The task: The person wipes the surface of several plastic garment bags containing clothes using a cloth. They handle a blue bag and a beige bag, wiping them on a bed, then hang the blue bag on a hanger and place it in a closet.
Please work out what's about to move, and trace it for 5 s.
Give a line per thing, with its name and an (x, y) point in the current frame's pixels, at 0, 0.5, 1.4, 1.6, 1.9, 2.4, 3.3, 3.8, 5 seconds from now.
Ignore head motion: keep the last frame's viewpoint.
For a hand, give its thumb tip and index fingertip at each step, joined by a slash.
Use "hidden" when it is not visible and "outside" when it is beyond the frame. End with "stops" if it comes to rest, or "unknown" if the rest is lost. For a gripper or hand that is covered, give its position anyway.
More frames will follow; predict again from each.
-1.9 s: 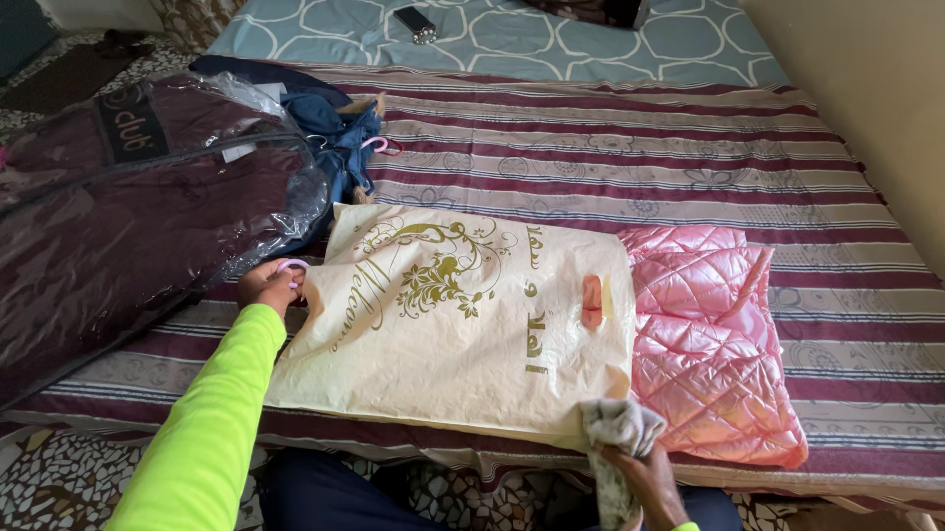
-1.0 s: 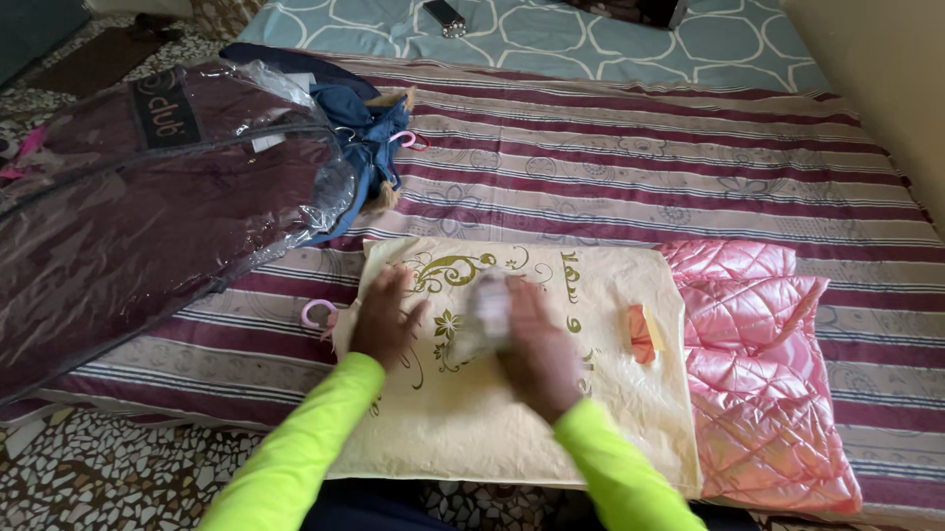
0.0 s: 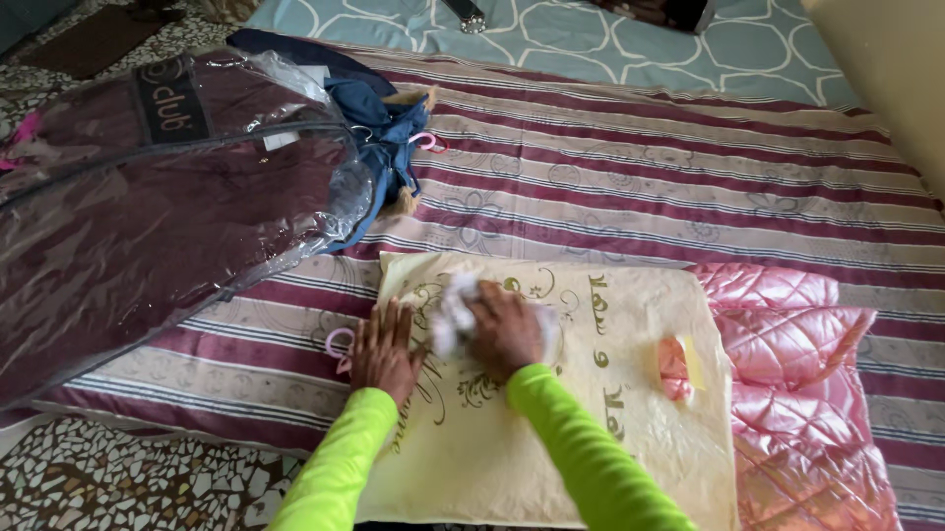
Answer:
beige plastic bag over a pink quilted jacket on a hanger: (583, 379) (583, 379) (588, 351) (554, 333) (565, 356) stops
white-grey wiping cloth: (475, 314) (517, 307) (579, 406) (575, 362) (490, 331) (594, 362) (574, 399) (814, 401) (582, 321)
left hand: (426, 338)/(407, 298) (427, 343)/(407, 303) (354, 238)/(357, 235) (324, 266)/(328, 275) (381, 326)/(376, 288) (431, 364)/(417, 313) (487, 416)/(481, 326) (535, 427)/(524, 331) (572, 345)/(563, 290)
right hand: (465, 330)/(465, 292) (524, 330)/(523, 292) (545, 430)/(568, 380) (563, 382)/(570, 339) (477, 362)/(496, 311) (576, 375)/(608, 339) (571, 425)/(584, 384) (805, 433)/(845, 402) (592, 368)/(615, 318)

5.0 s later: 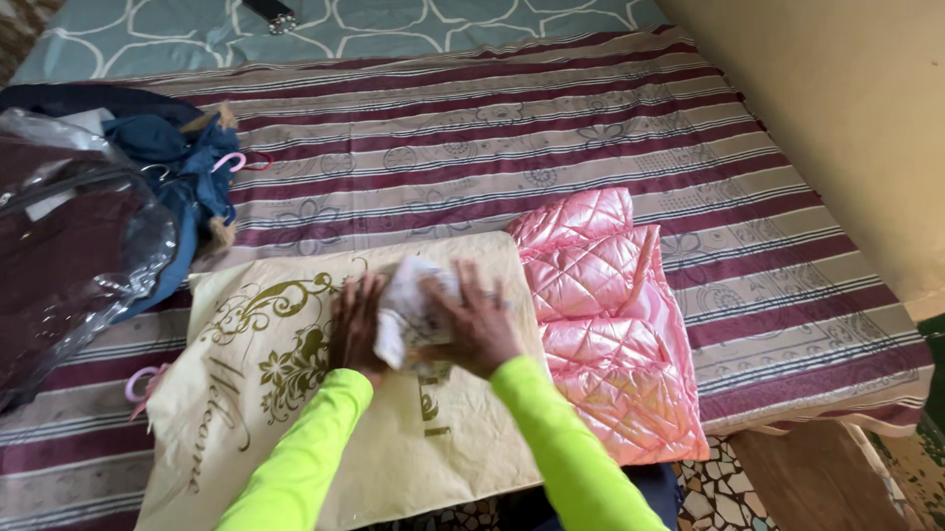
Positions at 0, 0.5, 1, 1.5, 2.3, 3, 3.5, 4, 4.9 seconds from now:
white-grey wiping cloth: (412, 307) (586, 252) (529, 246) (512, 265) (599, 303) (398, 363) (447, 306) (431, 302) (391, 308)
left hand: (409, 332)/(384, 281) (401, 325)/(381, 285) (400, 326)/(380, 286) (401, 327)/(382, 286) (417, 350)/(389, 297) (354, 386)/(323, 327) (359, 385)/(324, 327) (361, 382)/(327, 327) (317, 398)/(273, 342)
right hand: (434, 349)/(444, 293) (579, 284)/(599, 237) (542, 272)/(532, 245) (544, 274)/(539, 249) (605, 340)/(613, 315) (410, 407)/(410, 363) (438, 343)/(453, 310) (434, 339)/(443, 313) (368, 346)/(381, 305)

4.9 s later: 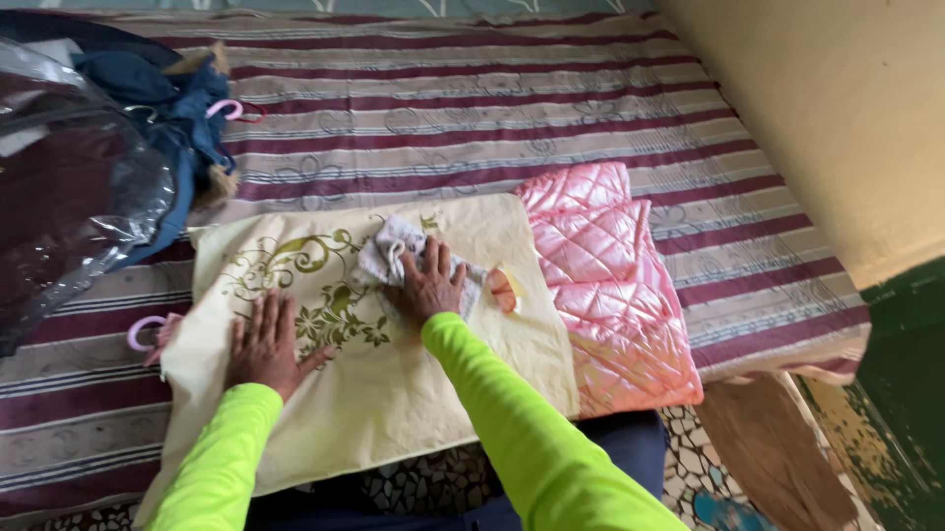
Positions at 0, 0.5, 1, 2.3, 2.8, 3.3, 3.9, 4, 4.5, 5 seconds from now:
white-grey wiping cloth: (406, 263) (363, 301) (301, 284) (471, 218) (441, 263) (455, 291) (324, 460) (296, 405) (304, 455) (351, 457)
left hand: (331, 350)/(286, 293) (327, 346)/(287, 294) (339, 353)/(290, 309) (330, 354)/(284, 301) (330, 350)/(283, 301) (287, 368)/(245, 319) (283, 370)/(253, 327) (276, 368)/(252, 326) (261, 365)/(253, 326) (279, 373)/(248, 332)
right hand: (383, 300)/(396, 260) (386, 318)/(379, 281) (310, 309)/(313, 264) (481, 226)/(468, 207) (475, 278)/(464, 247) (430, 338)/(430, 284) (331, 465)/(305, 446) (313, 431)/(323, 405) (328, 447)/(306, 430) (368, 465)/(335, 451)

